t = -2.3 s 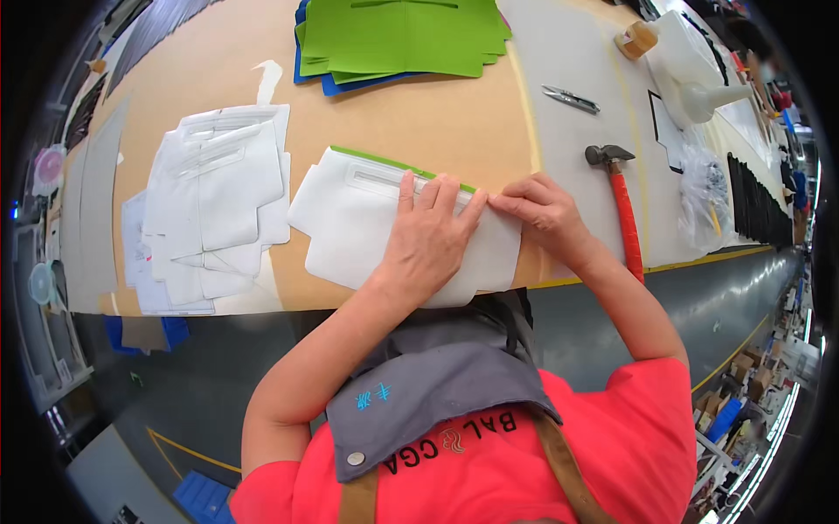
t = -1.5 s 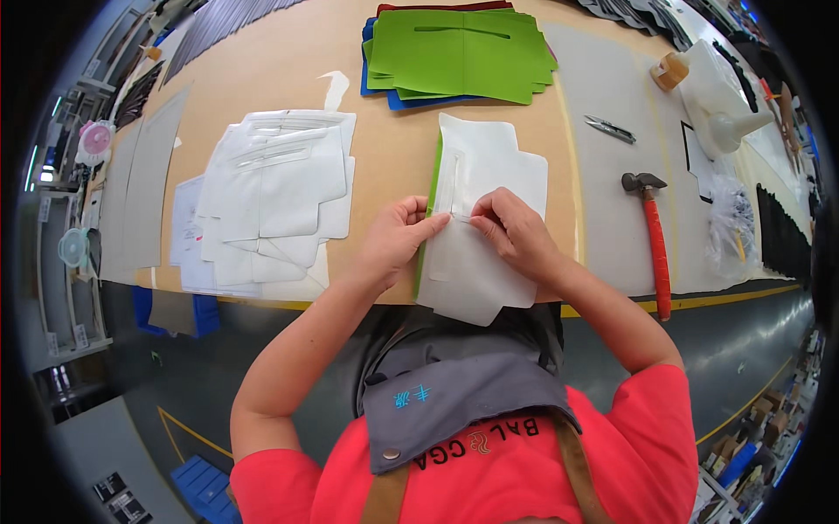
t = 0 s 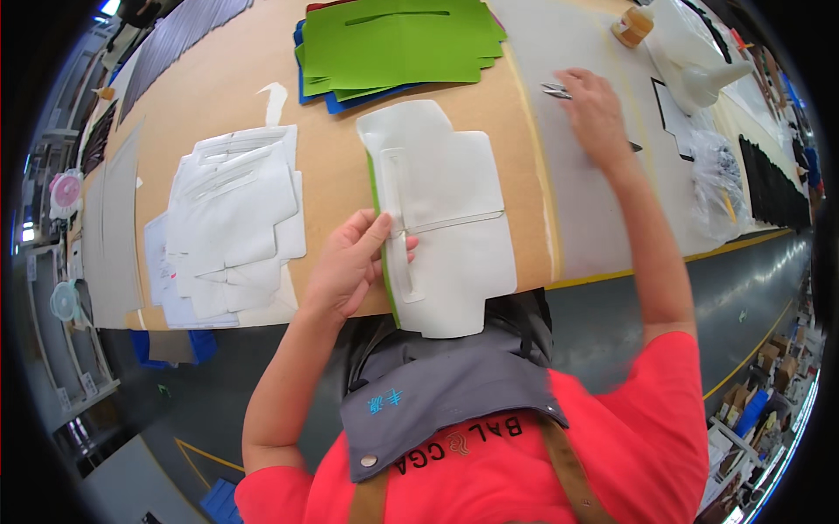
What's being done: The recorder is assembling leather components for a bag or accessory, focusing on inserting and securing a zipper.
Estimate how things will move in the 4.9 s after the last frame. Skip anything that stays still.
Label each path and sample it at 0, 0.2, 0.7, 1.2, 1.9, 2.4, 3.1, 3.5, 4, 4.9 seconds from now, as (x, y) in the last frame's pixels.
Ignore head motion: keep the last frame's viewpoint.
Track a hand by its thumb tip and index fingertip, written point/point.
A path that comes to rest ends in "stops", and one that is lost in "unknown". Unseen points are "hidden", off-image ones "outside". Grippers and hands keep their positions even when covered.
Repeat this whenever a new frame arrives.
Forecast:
metal thread snips: (561, 92) (560, 80) (434, 222) (425, 227) (465, 180) (453, 161) (442, 162) (432, 154) (418, 166) (412, 251)
left hand: (385, 215)/(395, 221) (389, 213)/(397, 215) (391, 216)/(395, 214) (394, 217)/(399, 213) (405, 212)/(405, 209) (380, 199)/(390, 201) (379, 213)/(387, 208) (376, 213)/(386, 207) (369, 246)/(387, 242) (397, 259)/(396, 237)
right hand: (565, 100)/(560, 80) (577, 95)/(577, 88) (454, 235)/(442, 206) (452, 237)/(435, 213) (453, 188)/(468, 186) (427, 158)/(458, 191) (421, 182)/(444, 198) (417, 179)/(420, 188) (411, 183)/(428, 199) (440, 261)/(432, 271)

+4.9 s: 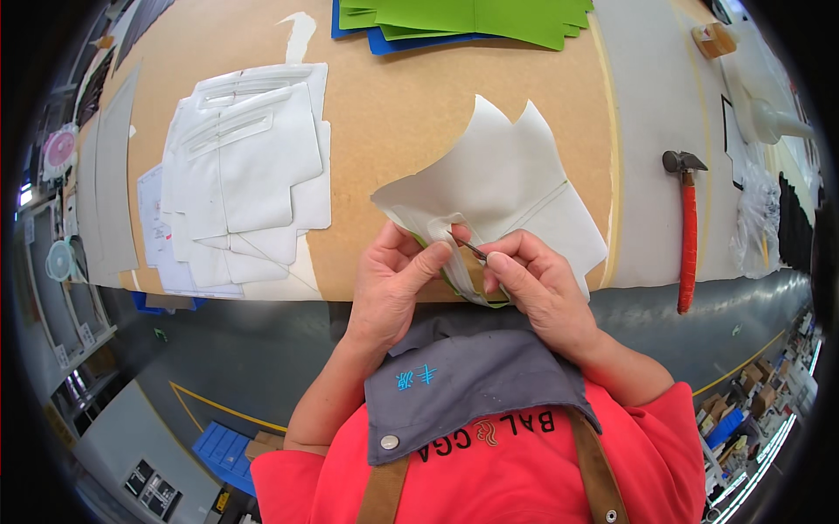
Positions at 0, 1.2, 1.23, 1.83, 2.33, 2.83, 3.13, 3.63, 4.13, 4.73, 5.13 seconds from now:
white leather panel with green folded edge: (505, 210) (508, 214) (509, 214) (487, 206) (475, 183) (491, 181) (496, 182) (496, 184) (495, 186) (494, 189) (512, 169)
metal thread snips: (476, 250) (475, 248) (476, 248) (534, 212) (496, 159) (476, 256) (473, 259) (474, 258) (472, 258) (552, 248) (547, 199)
left hand: (445, 244)/(443, 215) (456, 251)/(456, 220) (456, 251)/(455, 219) (412, 216)/(427, 215) (412, 237)/(438, 232) (424, 243)/(446, 233) (426, 247)/(445, 229) (427, 248)/(445, 228) (428, 248)/(446, 227) (420, 207)/(435, 199) (542, 46)/(496, 16)
right hand: (495, 255)/(481, 262) (495, 253)/(487, 264) (494, 253)/(487, 263) (503, 220)/(511, 219) (502, 186)/(490, 186) (503, 259)/(491, 267) (498, 261)/(492, 277) (496, 262)/(491, 275) (495, 261)/(492, 275) (527, 252)/(526, 243) (520, 212)/(511, 208)

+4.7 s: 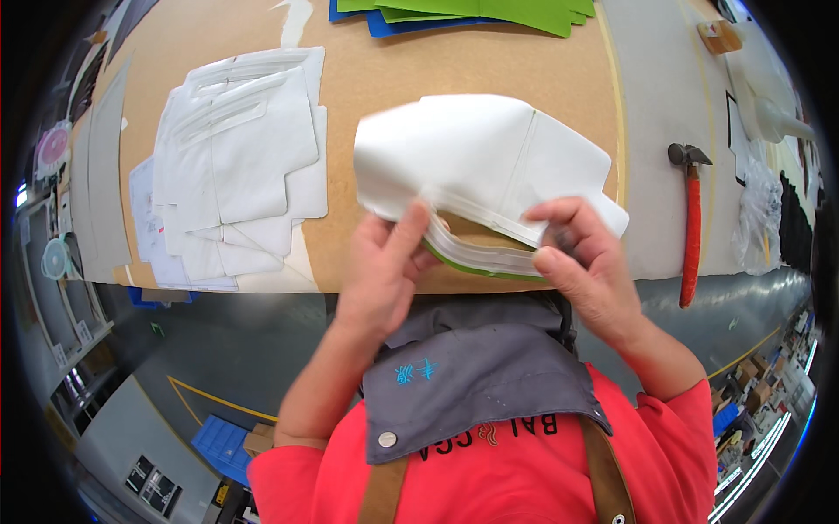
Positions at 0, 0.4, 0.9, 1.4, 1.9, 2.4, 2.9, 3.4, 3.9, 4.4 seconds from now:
white leather panel with green folded edge: (496, 177) (513, 157) (517, 207) (506, 219) (499, 244) (498, 235) stops
metal thread snips: (556, 238) (551, 190) (453, 143) (500, 142) (487, 163) (539, 179) (485, 192) stops
left hand: (418, 196)/(433, 187) (547, 31)/(498, 0) (410, 209)/(369, 144) (448, 200)/(430, 160) (452, 232)/(450, 210) (452, 212)/(451, 193) (461, 211)/(462, 192) (468, 215)/(464, 191) stops
right hand: (531, 243)/(529, 233) (522, 201)/(512, 196) (469, 152)/(465, 133) (487, 161)/(496, 153) (473, 183)/(484, 181) (517, 182)/(508, 152) (505, 194)/(498, 196) stops

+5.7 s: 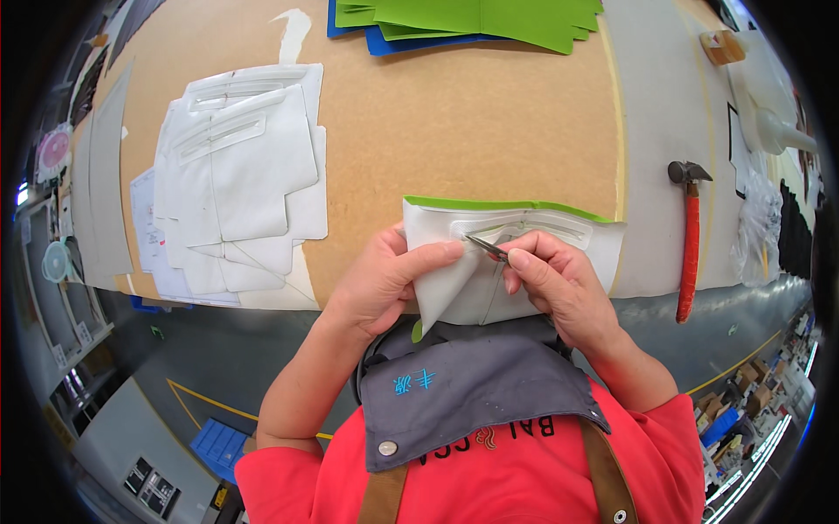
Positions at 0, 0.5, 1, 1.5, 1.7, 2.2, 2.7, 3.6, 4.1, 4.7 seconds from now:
white leather panel with green folded edge: (501, 262) (500, 264) (501, 266) (497, 269) (500, 269) (489, 247) (476, 262) (500, 318) (493, 223) (487, 225)
metal thread snips: (489, 248) (490, 250) (491, 252) (488, 252) (490, 251) (636, 130) stops
left hand: (454, 247)/(460, 234) (459, 249)/(460, 227) (462, 252)/(460, 228) (460, 255)/(461, 230) (459, 250)/(459, 226) (400, 220)/(398, 203) (382, 236)/(384, 218) (305, 272)/(381, 199) (385, 178)/(364, 159) (408, 180)/(398, 179)
right hand: (515, 252)/(495, 260) (513, 257)/(493, 261) (514, 257)/(495, 267) (512, 258)/(496, 267) (516, 257)/(500, 266) (592, 174)/(614, 138) (568, 238)/(565, 217) (644, 250)/(614, 247) (610, 188)/(617, 164) (561, 182)/(574, 179)

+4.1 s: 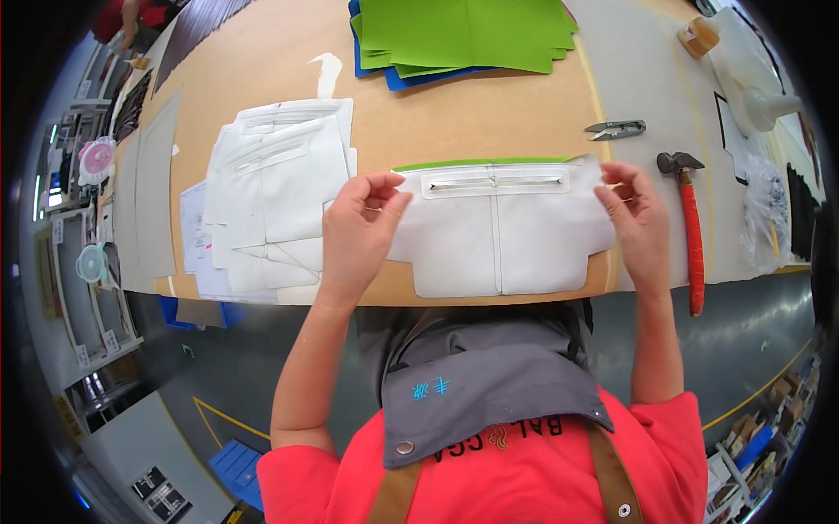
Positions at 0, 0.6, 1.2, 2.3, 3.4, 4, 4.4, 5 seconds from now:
white leather panel with green folded edge: (497, 225) (493, 230) (489, 233) (493, 232) (498, 228) (495, 230) (489, 233) (483, 242)
left hand: (403, 190)/(386, 176) (424, 194)/(416, 194) (415, 194)/(411, 198) (417, 191)/(398, 179) (436, 170)/(428, 153) (440, 166)/(429, 161) (443, 155)/(435, 151) (458, 159)/(452, 157)
right hand: (601, 187)/(606, 165) (557, 188)/(569, 184) (565, 186)/(571, 187) (569, 179)/(583, 178) (466, 186)/(471, 181) (471, 201)/(472, 193) (467, 199)/(473, 183) (515, 235)/(528, 217)

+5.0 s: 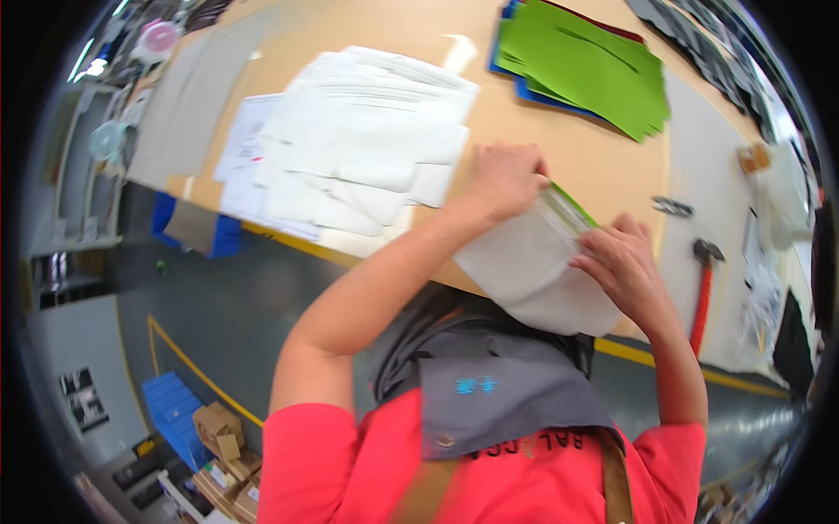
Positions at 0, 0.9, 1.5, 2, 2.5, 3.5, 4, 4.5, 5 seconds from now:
white leather panel with green folded edge: (540, 258) (540, 240) (540, 250) (539, 253) stops
left hand: (543, 180)/(536, 176) (509, 207)/(518, 190) (510, 193)/(502, 188) (508, 193)/(499, 185) (514, 192)/(501, 186) (504, 213)/(519, 200) (499, 225)/(525, 208) (501, 234)/(527, 210) (506, 245)/(533, 221)
right hand: (574, 260)/(588, 249) (567, 243)/(584, 235) (537, 210)/(541, 205) (536, 218)/(531, 202) (537, 227)/(531, 203) (544, 221)/(543, 211) (550, 242)/(537, 216) (554, 237)/(552, 223) (559, 253)/(547, 228)

